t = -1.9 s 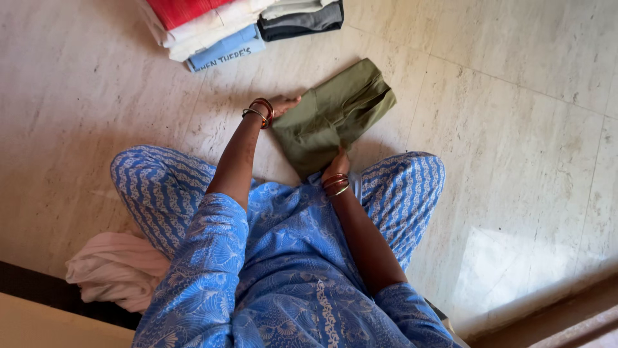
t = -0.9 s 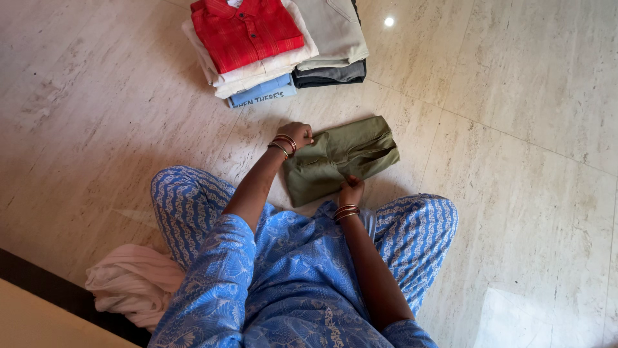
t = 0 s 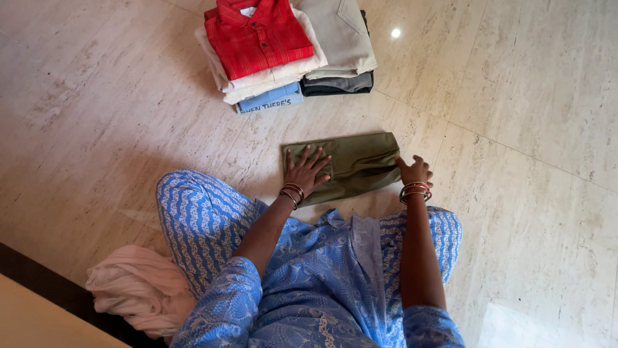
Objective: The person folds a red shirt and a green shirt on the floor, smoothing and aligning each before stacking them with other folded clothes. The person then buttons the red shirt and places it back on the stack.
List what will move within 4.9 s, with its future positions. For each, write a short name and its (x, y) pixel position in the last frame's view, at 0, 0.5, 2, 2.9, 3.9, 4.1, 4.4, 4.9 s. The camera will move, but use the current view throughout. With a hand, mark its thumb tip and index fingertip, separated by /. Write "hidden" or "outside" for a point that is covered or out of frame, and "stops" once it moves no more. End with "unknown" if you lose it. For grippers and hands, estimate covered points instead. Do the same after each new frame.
olive green shirt: (342, 167) (344, 175) (314, 168) (317, 169) (316, 171) (319, 173) (324, 177) (326, 178)
left hand: (328, 179)/(329, 157) (329, 180)/(332, 159) (301, 160)/(293, 143) (321, 172)/(318, 153) (316, 172)/(316, 155) (315, 173)/(316, 155) (318, 177)/(322, 161) (319, 173)/(319, 155)
right hand: (394, 159)/(418, 159) (386, 165)/(400, 165) (306, 187)/(311, 161) (308, 194)/(314, 170) (330, 176)/(347, 171) (330, 175)/(337, 173) (336, 173)/(335, 172) (335, 178)/(337, 169)

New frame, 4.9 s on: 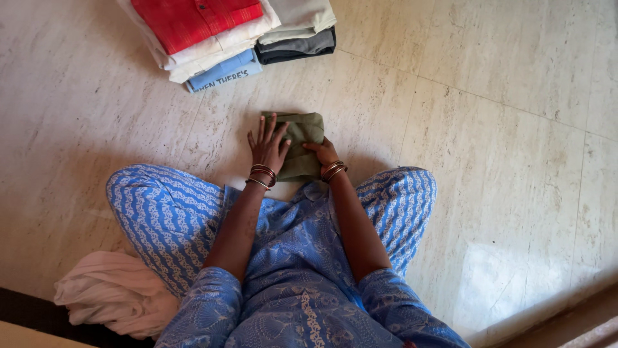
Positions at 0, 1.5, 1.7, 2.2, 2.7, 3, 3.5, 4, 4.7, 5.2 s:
olive green shirt: (295, 146) hidden (371, 25) stops
left hand: (288, 141)/(285, 122) (299, 183)/(284, 131) (299, 182)/(285, 130) (300, 177)/(285, 127) (289, 183)/(293, 160) (293, 195)/(296, 184) (296, 209)/(289, 196) (301, 204)/(297, 185) (239, 112)/(259, 107) (201, 35)/(161, 28)
right hand: (305, 144)/(307, 135) (358, 59)/(361, 36) (343, 95)/(341, 84) (320, 115)/(319, 106) (302, 197)/(298, 182) (302, 187)/(298, 179) (300, 182)/(298, 176) (301, 179)/(299, 169) (401, 125)/(397, 110) (308, 178)/(309, 171)

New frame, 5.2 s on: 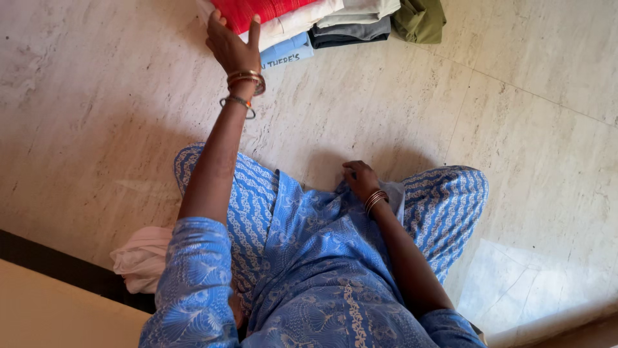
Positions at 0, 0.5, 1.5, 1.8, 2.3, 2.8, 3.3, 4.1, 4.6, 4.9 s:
red button-up shirt: (261, 10) (286, 45) (320, 93) (321, 97) (330, 125) (330, 139) (399, 101) (369, 140) (362, 143) (367, 145)
right hand: (344, 171)/(345, 164) (345, 168)/(345, 161) (338, 159)/(347, 139) (355, 147)/(357, 144) (363, 145)/(362, 149) (329, 191)/(331, 172) (464, 104)/(472, 82) (389, 130)/(416, 105) (343, 164)/(343, 158) (349, 171)/(346, 167)

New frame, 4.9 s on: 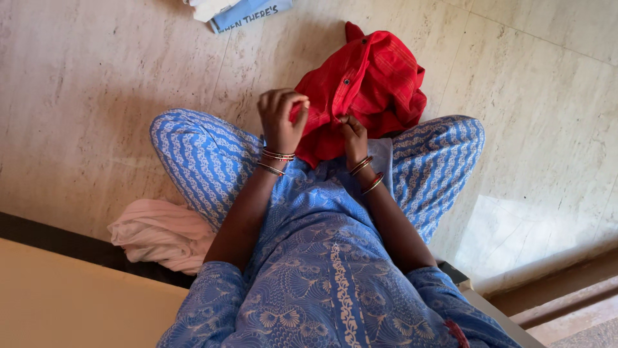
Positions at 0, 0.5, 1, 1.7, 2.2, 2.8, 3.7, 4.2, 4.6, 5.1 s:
left hand: (305, 108)/(299, 101) (322, 128)/(322, 119) (328, 133)/(323, 130) (327, 133)/(328, 128) (327, 131)/(329, 126) (304, 115)/(307, 115) (329, 125)/(323, 118) (324, 121)/(321, 122) (323, 120)/(321, 120) (315, 118)/(316, 118)
right hand: (342, 125)/(338, 121) (329, 128)/(336, 121) (335, 131)/(339, 129) (338, 128)/(336, 127) (341, 128)/(337, 127) (343, 125)/(354, 115) (330, 126)/(332, 122) (334, 124)/(339, 119) (354, 110)/(364, 108) (357, 106)/(359, 108)

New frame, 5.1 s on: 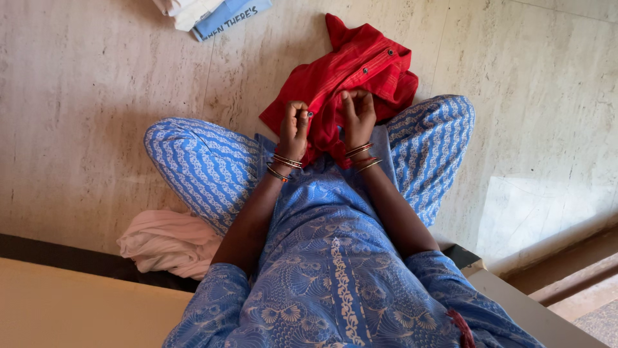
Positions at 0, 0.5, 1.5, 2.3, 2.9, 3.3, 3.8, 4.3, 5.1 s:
red button-up shirt: (345, 87) (348, 90) (343, 89) (340, 94) (342, 88) (341, 86) (337, 88) (333, 89) (330, 100)
left hand: (306, 112)/(307, 111) (306, 116)/(308, 115) (318, 118)/(317, 113) (311, 117)/(310, 115) (327, 118)/(323, 109) (322, 116)/(320, 108) (310, 108)/(315, 99) (319, 117)/(321, 115) (329, 108)/(330, 89)
right hand: (346, 96)/(349, 97) (345, 97)/(344, 100) (329, 121)/(329, 117) (343, 108)/(344, 109) (327, 121)/(331, 116) (325, 117)/(327, 113) (351, 105)/(360, 94) (342, 107)/(345, 103) (341, 95)/(341, 91)

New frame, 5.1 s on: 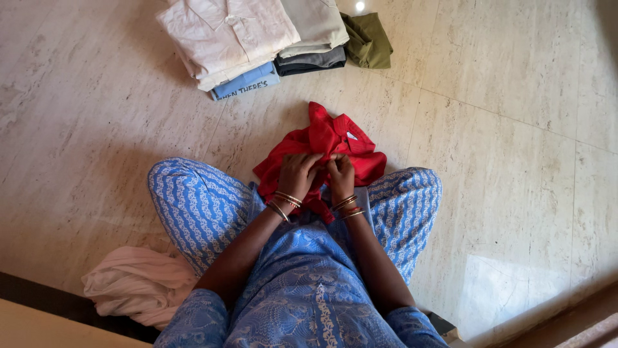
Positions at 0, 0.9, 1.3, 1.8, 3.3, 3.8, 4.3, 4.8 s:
red button-up shirt: (322, 159) (321, 162) (309, 155) (344, 121) (296, 151) (300, 153) stops
left hand: (321, 165)/(324, 149) (309, 178)/(308, 176) (320, 193)/(321, 186) (286, 162)/(283, 153) (297, 168)/(297, 163) (280, 160)/(285, 159) (308, 169)/(301, 167) (303, 166)/(295, 163)
right hand: (331, 158)/(331, 155) (317, 177)/(316, 176) (357, 146)/(359, 131) (403, 113)/(414, 105) (306, 167)/(306, 165) (337, 150)/(336, 148) (320, 156)/(323, 149) (308, 162)/(309, 159)

